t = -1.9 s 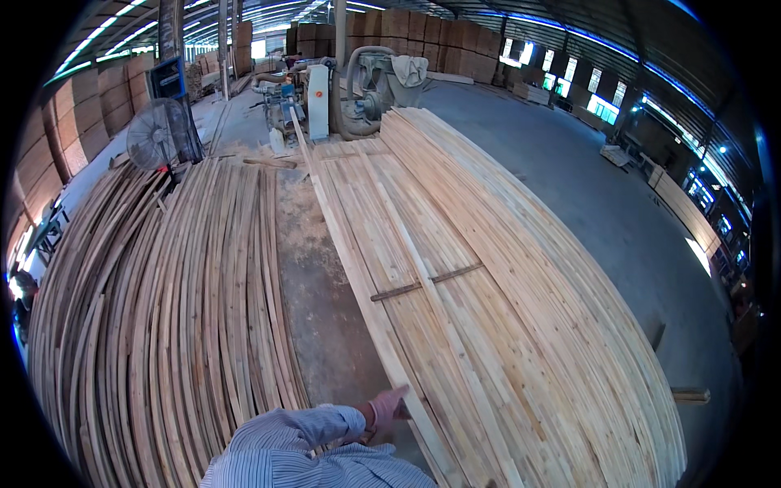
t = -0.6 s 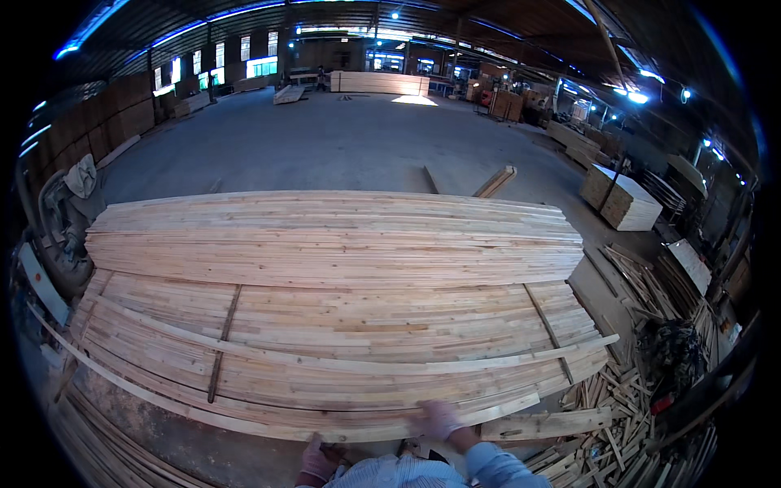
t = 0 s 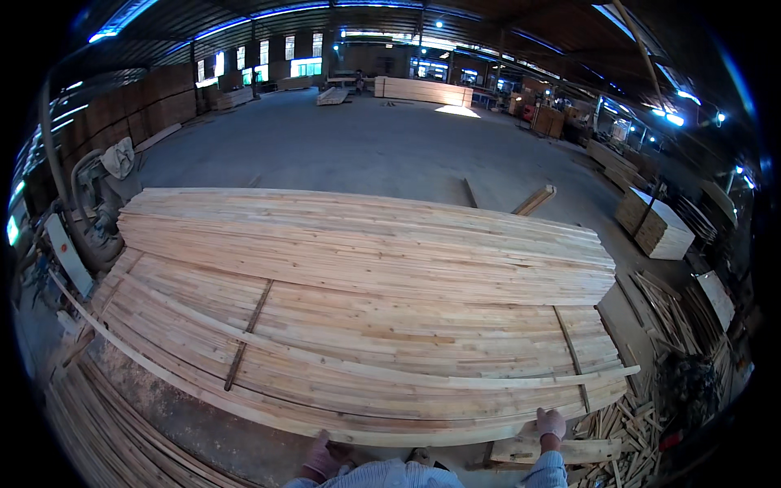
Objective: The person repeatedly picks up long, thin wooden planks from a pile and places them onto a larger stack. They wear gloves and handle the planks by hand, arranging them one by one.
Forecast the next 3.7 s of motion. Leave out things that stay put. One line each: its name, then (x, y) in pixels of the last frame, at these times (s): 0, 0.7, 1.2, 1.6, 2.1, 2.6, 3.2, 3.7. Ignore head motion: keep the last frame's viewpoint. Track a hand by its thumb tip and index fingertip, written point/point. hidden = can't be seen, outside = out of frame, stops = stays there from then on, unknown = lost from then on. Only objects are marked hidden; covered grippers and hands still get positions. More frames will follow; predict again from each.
long thin pale wooden plank: (256, 412) (200, 395) (158, 370) (121, 341) (121, 341) hidden hidden hidden
long thin pale wooden plank: hidden hidden hidden hidden hidden (406, 383) (391, 401) (353, 430)
left hand: (321, 430)/(334, 428) (329, 436)/(348, 437) (248, 412)/(266, 410) (280, 439)/(292, 445) (316, 475)/(316, 472) (341, 454)/(337, 454) (342, 440)/(336, 439) (328, 420)/(335, 417)
right hand: (537, 410)/(545, 416) (392, 448)/(392, 439) (412, 457)/(415, 458) (444, 466)/(450, 473) (451, 412)/(460, 412) (454, 385)/(454, 383) (461, 410)/(462, 411) (465, 454)/(464, 447)

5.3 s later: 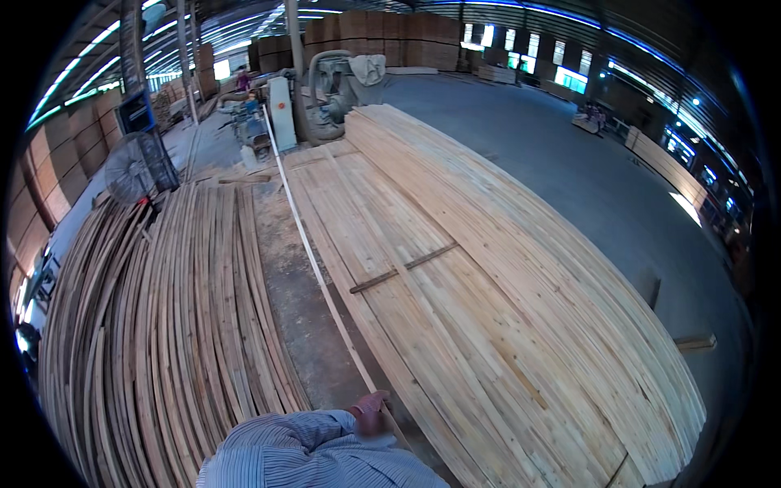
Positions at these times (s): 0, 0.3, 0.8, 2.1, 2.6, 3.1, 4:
long thin pale wooden plank: (356, 359) (354, 350) (359, 358) (399, 427) (393, 425) (334, 320) (348, 313)
left hand: (389, 397)/(390, 401) (377, 370)/(377, 374) (379, 383)/(388, 387) (379, 387)/(388, 394) (377, 386)/(377, 382) (358, 345)/(376, 354) (372, 367)/(386, 371)
right hand: outside outside (445, 481)/(446, 480) (426, 477)/(443, 470) outside outside (478, 477)/outside

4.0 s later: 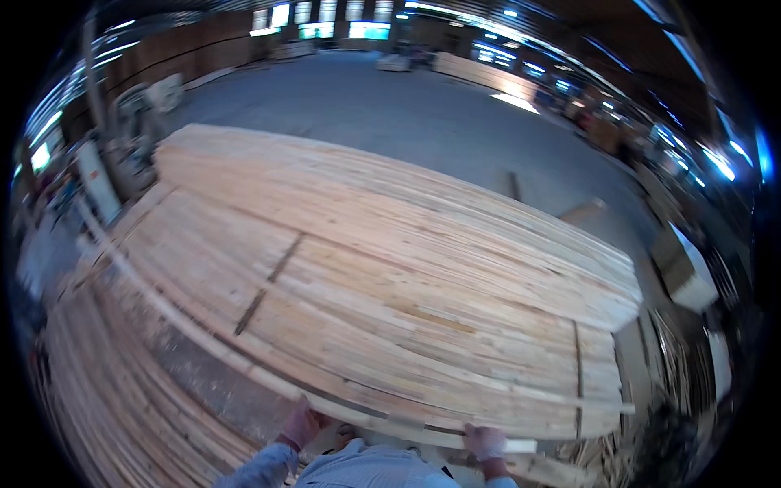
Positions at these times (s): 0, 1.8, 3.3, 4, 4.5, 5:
long thin pale wooden plank: (250, 367) (189, 250) (189, 250) hidden hidden hidden
long thin pale wooden plank: hidden (423, 322) (276, 339) (266, 387) (252, 397) (235, 400)
left hand: (305, 399)/(319, 395) (322, 458)/(321, 462) (320, 386)/(341, 383) (293, 392)/(319, 393) (310, 393)/(315, 385) (315, 399)/(324, 396)
right hand: (469, 428)/(477, 435) (473, 398)/(480, 386) (519, 465)/(521, 454) (516, 467)/(519, 459) (454, 442)/(460, 436) (459, 431)/(462, 422)

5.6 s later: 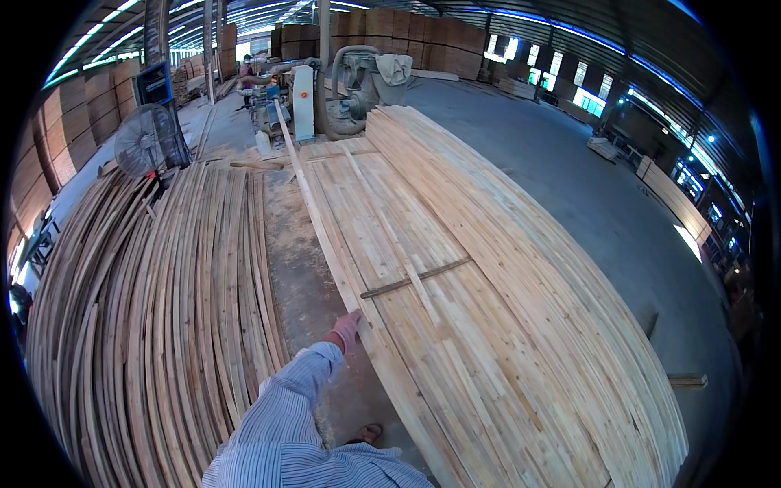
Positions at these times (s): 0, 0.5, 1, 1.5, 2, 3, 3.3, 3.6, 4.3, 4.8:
long thin pale wooden plank: (348, 293) (344, 275) (375, 328) (337, 274) (292, 129) (292, 129) (292, 129) (292, 129) (292, 129) hidden
long thin pale wooden plank: (433, 317) (433, 317) (433, 317) (433, 317) (433, 317) (466, 433) (418, 372) (394, 359) (378, 352) (351, 335)
left hand: (359, 310)/(365, 314) (384, 390)/(391, 382) (384, 369)/(388, 375) (349, 318)/(355, 331) (347, 403)/(345, 405) (378, 430)/(373, 430) (397, 407)/(398, 415) (400, 393)/(413, 406) (387, 394)/(406, 409) (358, 349)/(370, 358)
right hand: outside (444, 472)/(446, 474) (431, 448)/(445, 445) outside outside outside outside outside outside outside

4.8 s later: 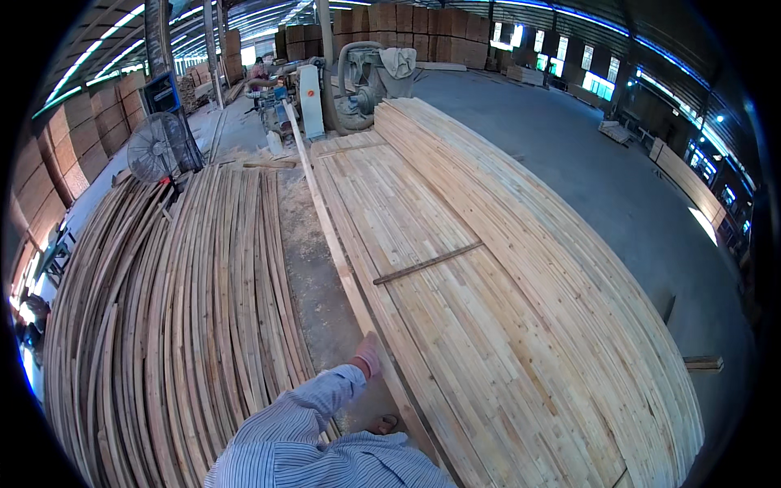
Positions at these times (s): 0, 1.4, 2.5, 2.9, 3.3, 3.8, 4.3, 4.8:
long thin pale wooden plank: (364, 317) (367, 316) (356, 281) (358, 252) (388, 275) (365, 268) (341, 227) (345, 184)
left hand: (371, 331)/(383, 340) (410, 387)/(422, 396) (375, 332)/(399, 344) (394, 324)/(409, 336) (426, 402)/(435, 417) (383, 344)/(385, 333) (352, 307)/(358, 302) (379, 321)/(378, 327)
right hand: outside outside outside outside (444, 434)/(453, 437) (449, 481)/(456, 485) outside (418, 486)/outside

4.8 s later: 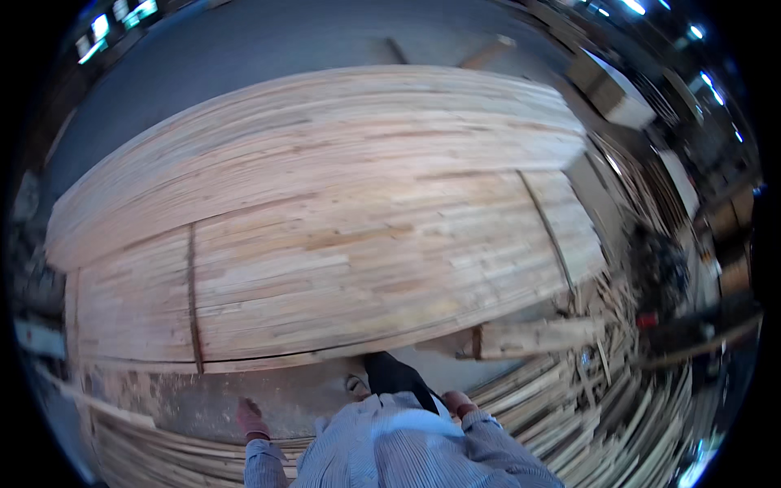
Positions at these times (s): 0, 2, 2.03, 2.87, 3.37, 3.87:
bundle of pale wooden planks: hidden (255, 197) (255, 197) (247, 197) (242, 215) (233, 253)
left hand: (240, 401)/(246, 406) (212, 219)/(225, 209) (212, 218)/(226, 207) (209, 222)/(223, 210) (211, 222)/(220, 214) (242, 351)/(258, 345)
right hand: (436, 402)/(441, 402) (292, 165)/(291, 146) (292, 165)/(291, 145) (300, 171)/(295, 149) (304, 200)/(298, 180) (283, 237)/(293, 216)

